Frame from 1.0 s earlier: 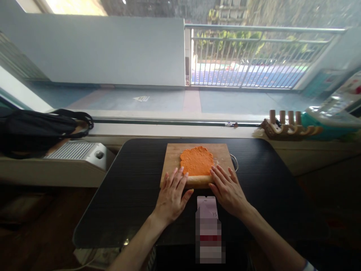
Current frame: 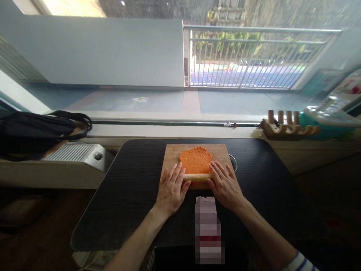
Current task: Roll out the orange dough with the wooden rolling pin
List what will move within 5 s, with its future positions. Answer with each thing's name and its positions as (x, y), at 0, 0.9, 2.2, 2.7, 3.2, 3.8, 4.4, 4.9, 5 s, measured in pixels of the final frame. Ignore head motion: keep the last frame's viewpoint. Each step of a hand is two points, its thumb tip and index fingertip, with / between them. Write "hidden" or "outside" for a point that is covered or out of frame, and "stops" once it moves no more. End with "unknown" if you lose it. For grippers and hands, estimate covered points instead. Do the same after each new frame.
wooden rolling pin: (197, 177) (197, 170) (196, 172) (197, 169) (197, 165) (197, 173) (195, 181) (201, 175) (200, 173)
left hand: (188, 183)/(186, 169) (189, 166)/(185, 153) (192, 175)/(183, 160) (191, 164)/(184, 153) (190, 157)/(184, 148) (190, 172)/(182, 159) (184, 184)/(184, 174) (192, 182)/(190, 174) (194, 183)/(189, 171)
right hand: (209, 180)/(208, 166) (206, 164)/(206, 154) (206, 171)/(208, 159) (206, 162)/(207, 153) (207, 155)/(206, 148) (207, 171)/(208, 159) (209, 185)/(205, 176) (215, 175)/(207, 166) (213, 175)/(207, 163)

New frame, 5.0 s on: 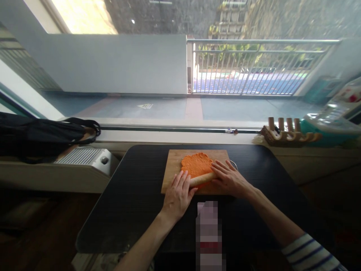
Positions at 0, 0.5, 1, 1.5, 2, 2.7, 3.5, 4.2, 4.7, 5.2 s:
wooden rolling pin: (202, 178) (198, 173) (197, 168) (199, 178) (203, 182) (197, 174) (197, 165) (196, 173) (197, 167) (197, 164)
left hand: (195, 188)/(191, 176) (193, 176)/(186, 163) (190, 165)/(183, 157) (196, 184)/(186, 167) (189, 188)/(190, 177) (189, 182)/(186, 166) (189, 159)/(183, 151) (191, 178)/(183, 161) (191, 164)/(182, 154) (190, 156)/(183, 148)
right hand: (214, 181)/(209, 168) (205, 166)/(205, 155) (203, 157)/(205, 149) (210, 172)/(212, 160) (215, 184)/(214, 171) (208, 176)/(208, 163) (205, 158)/(206, 151) (207, 176)/(209, 161) (205, 163)/(208, 153) (206, 157)/(208, 149)

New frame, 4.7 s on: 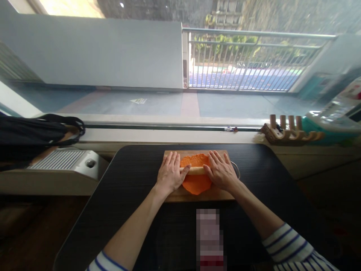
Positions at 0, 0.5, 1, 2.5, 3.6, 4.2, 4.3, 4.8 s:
wooden rolling pin: (196, 170) (196, 166) (196, 165) (196, 161) (196, 157) stops
left hand: (189, 167)/(179, 155) (188, 158)/(179, 149) (188, 153)/(181, 146) (189, 144)/(181, 140) (189, 139)/(182, 138) stops
right hand: (205, 166)/(208, 154) (205, 159)/(207, 149) (206, 155)/(207, 147) (207, 148)/(206, 141) (208, 143)/(206, 139) (207, 140)/(206, 136) stops

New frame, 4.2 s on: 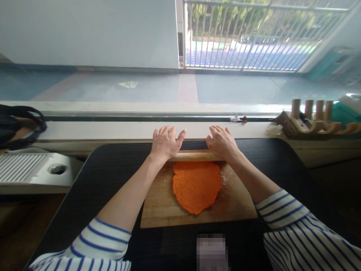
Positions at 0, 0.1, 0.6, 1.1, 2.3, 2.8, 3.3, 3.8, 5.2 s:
wooden rolling pin: (195, 157) (195, 156) (194, 156) (195, 163) (197, 177) (198, 184) (197, 189) (198, 193) (198, 209)
left hand: (185, 132)/(177, 130) (185, 131)/(177, 130) (185, 133)/(178, 133) (186, 145)/(177, 139) (188, 172)/(174, 156) (188, 183)/(173, 163) (188, 194)/(173, 172) (189, 204)/(175, 180) (181, 228)/(179, 215)
right hand: (209, 135)/(208, 130) (209, 135)/(208, 130) (208, 136)/(207, 133) (209, 146)/(207, 142) (211, 170)/(213, 154) (212, 181)/(214, 162) (215, 191)/(215, 170) (216, 200)/(215, 179) (224, 206)/(213, 196)

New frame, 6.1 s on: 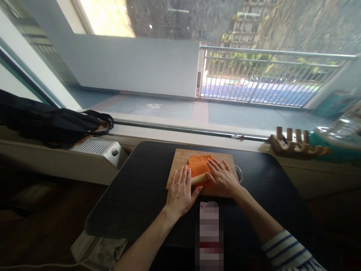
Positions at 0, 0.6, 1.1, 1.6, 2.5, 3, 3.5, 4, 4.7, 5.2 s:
wooden rolling pin: (199, 178) (198, 173) (197, 171) (196, 169) (197, 168) (195, 165) (194, 162) (193, 160) (198, 168) (197, 166)
left hand: (200, 187)/(192, 169) (194, 173)/(187, 161) (191, 165)/(185, 156) (189, 163)/(184, 155) (189, 162)/(183, 155) (187, 155)/(181, 150) (185, 149)/(181, 146) (185, 146)/(182, 146) (190, 166)/(187, 158) (190, 161)/(186, 154)
right hand: (207, 173)/(206, 163) (203, 165)/(202, 156) (201, 159)/(200, 152) (201, 157)/(200, 151) (203, 157)/(201, 150) (202, 152)/(199, 146) (201, 148)/(199, 141) (202, 146)/(200, 142) (205, 159)/(204, 152) (205, 156)/(204, 150)

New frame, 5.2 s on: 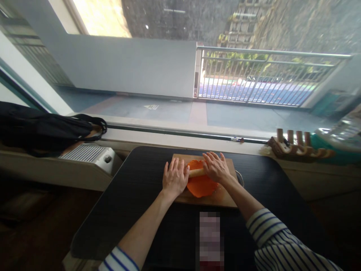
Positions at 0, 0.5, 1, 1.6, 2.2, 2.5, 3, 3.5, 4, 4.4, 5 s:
wooden rolling pin: (196, 172) (196, 168) (195, 166) (195, 165) (195, 163) (195, 162) (195, 161) (195, 159) (195, 164) (195, 171) (192, 178)
left hand: (188, 168)/(184, 160) (188, 159)/(182, 153) (188, 154)/(183, 149) (188, 152)/(184, 148) (188, 148)/(185, 147) (189, 147)/(185, 147) (190, 145)/(185, 148) (190, 142)/(184, 146) (187, 149)/(185, 154) (187, 170)/(185, 166) (185, 185)/(181, 179)
right hand: (204, 162)/(204, 155) (203, 155)/(201, 149) (204, 153)/(201, 147) (205, 151)/(203, 147) (205, 149)/(204, 146) (205, 148)/(204, 145) (206, 147)/(204, 144) (206, 144)/(205, 143) (206, 151)/(205, 148) (206, 161)/(205, 156) (205, 167)/(203, 162)

